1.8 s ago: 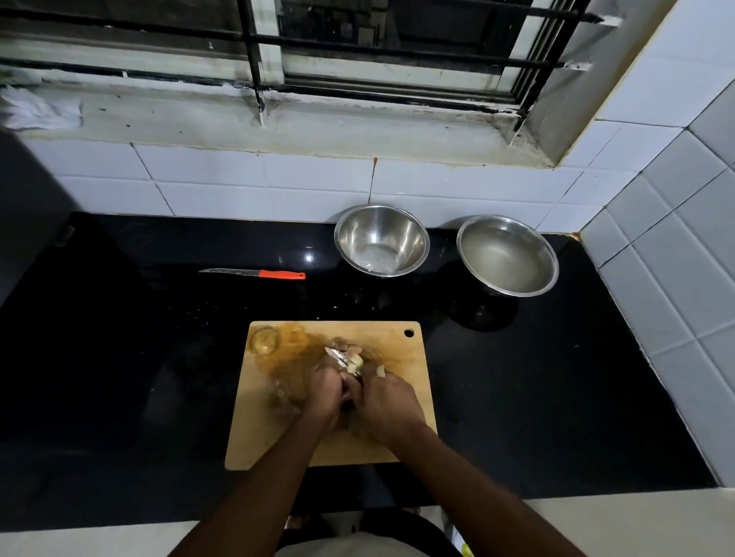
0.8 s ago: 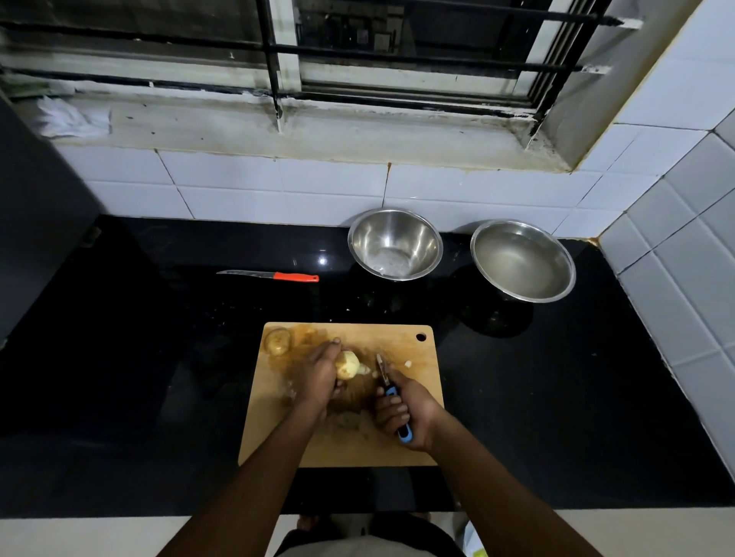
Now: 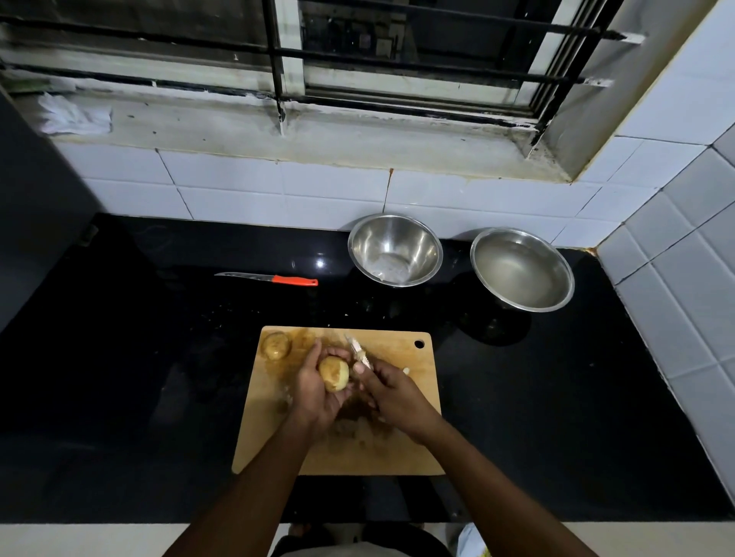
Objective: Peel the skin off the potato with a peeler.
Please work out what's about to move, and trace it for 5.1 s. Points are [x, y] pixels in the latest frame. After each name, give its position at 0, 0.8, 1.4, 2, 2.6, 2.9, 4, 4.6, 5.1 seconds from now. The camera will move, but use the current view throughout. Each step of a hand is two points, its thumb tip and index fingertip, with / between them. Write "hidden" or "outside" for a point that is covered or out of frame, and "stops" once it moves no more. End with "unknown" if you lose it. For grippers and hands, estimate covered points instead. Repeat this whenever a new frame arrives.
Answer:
small potato: [333, 373] [339, 382] [337, 374] [343, 368] [348, 369] [353, 368] [326, 363] [331, 363] [342, 378]
blue and black handled peeler: [369, 369] [359, 388] [361, 377] [350, 390] [362, 378] [361, 386] [382, 389] [373, 380] [365, 382]
left hand: [322, 341]/[347, 357] [307, 341]/[355, 368] [330, 342]/[364, 357] [342, 351]/[349, 355] [340, 352]/[358, 356] [350, 349]/[352, 353] [307, 331]/[334, 347] [327, 344]/[350, 350] [336, 371]/[350, 369]
right hand: [358, 369]/[355, 382] [333, 394]/[349, 372] [329, 389]/[358, 369] [338, 385]/[354, 371] [350, 375]/[364, 363] [356, 382]/[364, 380] [389, 354]/[370, 393] [347, 373]/[345, 373] [323, 383]/[349, 402]

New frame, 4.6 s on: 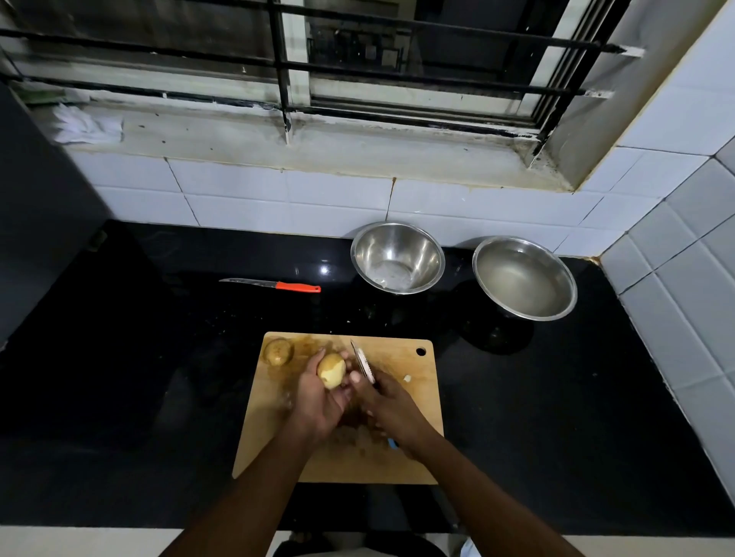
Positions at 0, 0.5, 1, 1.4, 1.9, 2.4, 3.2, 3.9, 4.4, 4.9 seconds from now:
small potato: [332, 370] [343, 384] [342, 386] [340, 379] [338, 385] [343, 384] [350, 391] [356, 390] [360, 385] [363, 383]
blue and black handled peeler: [373, 387] [366, 389] [360, 392] [345, 394] [360, 392] [368, 391] [375, 393] [359, 406] [370, 397] [379, 392]
left hand: [329, 351]/[351, 356] [337, 378]/[351, 375] [333, 374]/[361, 376] [332, 371]/[363, 375] [335, 372]/[359, 377] [337, 372]/[359, 379] [338, 363]/[365, 377] [328, 356]/[371, 381] [331, 355]/[367, 376] [339, 354]/[378, 375]
right hand: [347, 379]/[346, 380] [324, 389]/[349, 409] [337, 385]/[359, 381] [328, 384]/[347, 374] [330, 388]/[354, 388] [329, 389]/[352, 391] [339, 407]/[367, 380] [347, 403]/[361, 394] [355, 392]/[373, 377] [366, 388]/[384, 379]

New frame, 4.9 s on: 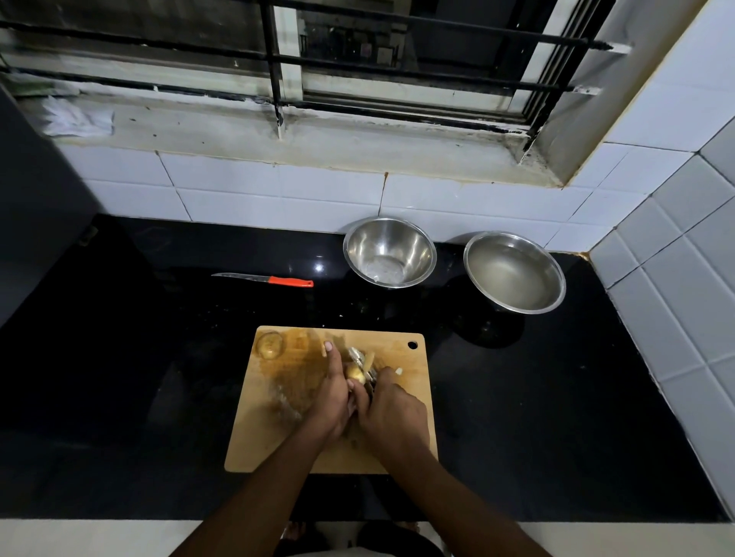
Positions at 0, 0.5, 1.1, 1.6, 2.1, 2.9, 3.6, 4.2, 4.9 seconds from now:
small potato: [355, 376] [349, 370] [337, 364] [331, 367] [338, 374] [334, 379] [344, 376] stops
blue and black handled peeler: [370, 384] [377, 391] [390, 396] [368, 376] [366, 383] [359, 388] [368, 380] [366, 391] [373, 387]
left hand: [330, 346]/[369, 368] [326, 342]/[360, 361] [318, 336]/[346, 352] [313, 336]/[342, 354] [307, 339]/[347, 358] [302, 344]/[342, 363] [314, 340]/[360, 350] [319, 348]/[352, 367] [313, 342]/[351, 366]
right hand: [357, 379]/[375, 371] [357, 387]/[357, 399] [367, 379]/[379, 397] [349, 365]/[346, 372] [331, 385]/[346, 393] [330, 384]/[348, 384] [332, 385]/[357, 373] [340, 389]/[360, 392] [335, 392]/[360, 394]

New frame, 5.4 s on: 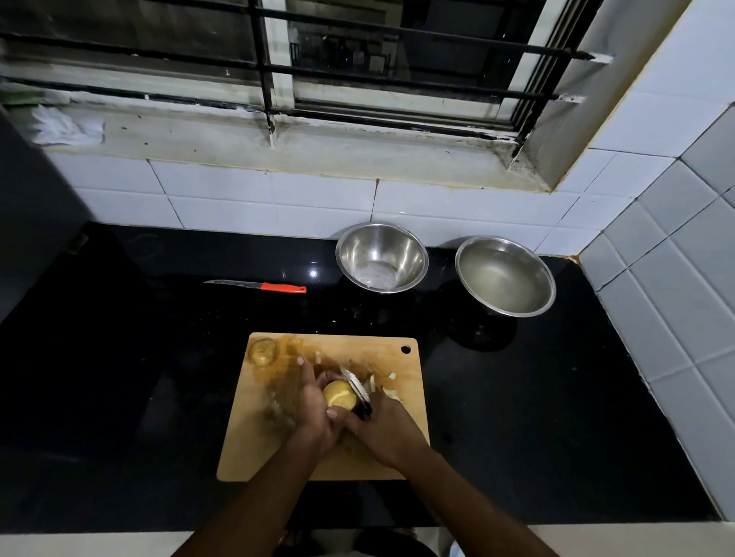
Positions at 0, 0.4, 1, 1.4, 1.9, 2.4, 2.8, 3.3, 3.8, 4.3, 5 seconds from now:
small potato: [339, 396] [338, 396] [339, 397] [338, 406] [344, 400] [341, 399] [344, 393] [341, 392] [345, 391] [341, 381] [339, 372]
blue and black handled peeler: [365, 404] [361, 406] [364, 401] [359, 417] [368, 408] [350, 421] [363, 401] [377, 390] [371, 389] [345, 398] [355, 378]
left hand: [304, 357]/[336, 385] [301, 360]/[335, 384] [300, 355]/[337, 387] [301, 362]/[339, 393] [312, 360]/[351, 379] [306, 366]/[343, 390] [321, 354]/[371, 373] [319, 358]/[350, 378] [327, 359]/[360, 374] [317, 361]/[347, 371] [322, 348]/[358, 366]
right hand: [329, 410]/[356, 416] [334, 408]/[356, 408] [327, 413]/[359, 408] [334, 416]/[355, 412] [330, 416]/[361, 405] [335, 415]/[353, 418] [334, 405]/[357, 404] [336, 403]/[356, 383] [330, 405]/[354, 384] [330, 393]/[346, 389] [338, 375]/[354, 359]

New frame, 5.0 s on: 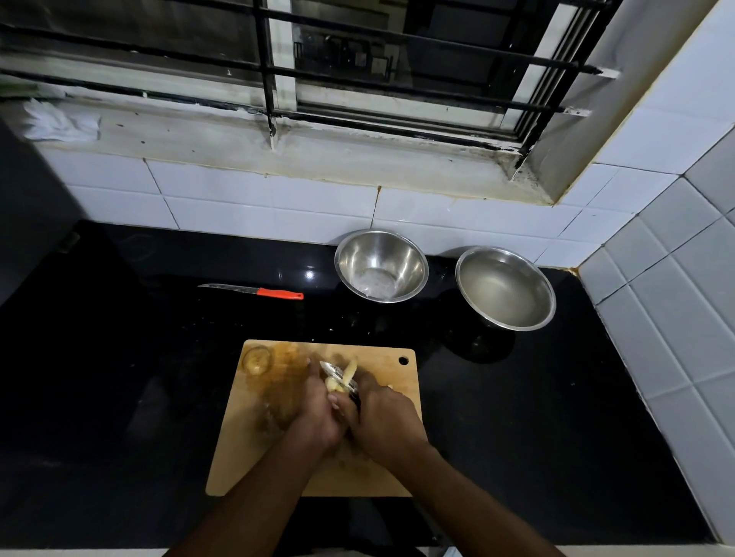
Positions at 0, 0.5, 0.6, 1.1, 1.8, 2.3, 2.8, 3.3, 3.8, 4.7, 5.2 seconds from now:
small potato: [335, 385] [332, 382] [329, 377] [330, 384] [329, 376] [338, 392] [327, 382] [323, 378] [332, 379] [341, 368] [345, 378]
blue and black handled peeler: [353, 393] [357, 398] [368, 404] [373, 416] [367, 393] [371, 396] [376, 393] [357, 395] [355, 389] [371, 380] [369, 379]
left hand: [319, 359]/[355, 379] [301, 361]/[339, 369] [308, 356]/[336, 367] [326, 352]/[338, 363] [333, 349]/[345, 361] [353, 374]/[361, 378] [327, 369]/[346, 367] [324, 361]/[340, 369] [333, 364]/[354, 370] [337, 349]/[360, 371] [341, 362]/[354, 384]
right hand: [335, 390]/[351, 372] [337, 393]/[341, 409] [347, 395]/[344, 412] [368, 401]/[351, 418] [370, 366]/[348, 398] [366, 365]/[350, 404] [372, 368]/[361, 402] [324, 398]/[338, 390] [332, 386]/[352, 367] [346, 380]/[352, 381] [337, 390]/[366, 387]

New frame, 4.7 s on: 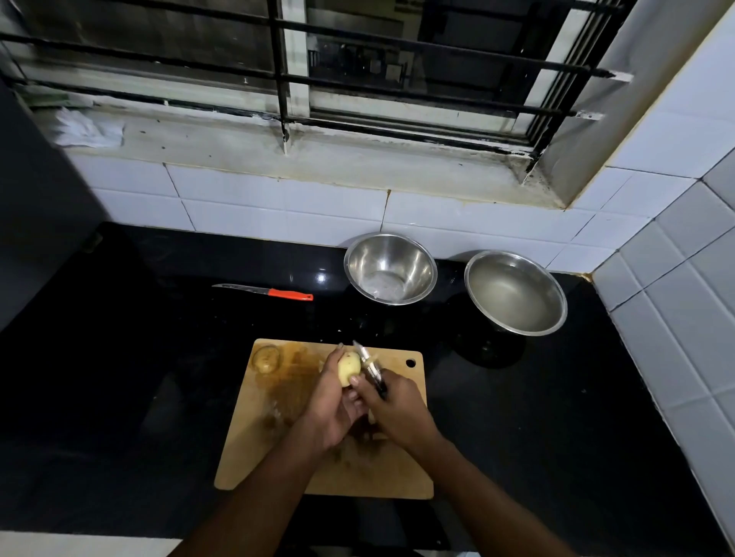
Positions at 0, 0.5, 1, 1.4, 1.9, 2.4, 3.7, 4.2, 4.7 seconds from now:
small potato: [348, 368] [352, 378] [349, 370] [345, 376] [342, 370] [320, 366] [331, 373] [320, 373] [327, 381]
blue and black handled peeler: [377, 380] [375, 379] [362, 391] [370, 379] [374, 396] [374, 411] [364, 370] [368, 375] [360, 396]
left hand: [344, 349]/[366, 371] [348, 362]/[361, 384] [341, 364]/[364, 374] [339, 361]/[353, 383] [333, 359]/[356, 372] [306, 358]/[328, 360] [326, 356]/[350, 354] [312, 349]/[342, 366] [321, 358]/[347, 367]
right hand: [352, 380]/[359, 380] [343, 389]/[372, 387] [345, 385]/[363, 379] [341, 382]/[364, 383] [353, 385]/[347, 396] [362, 404]/[348, 406] [339, 381]/[352, 370] [353, 377]/[352, 381] [324, 410]/[347, 400]

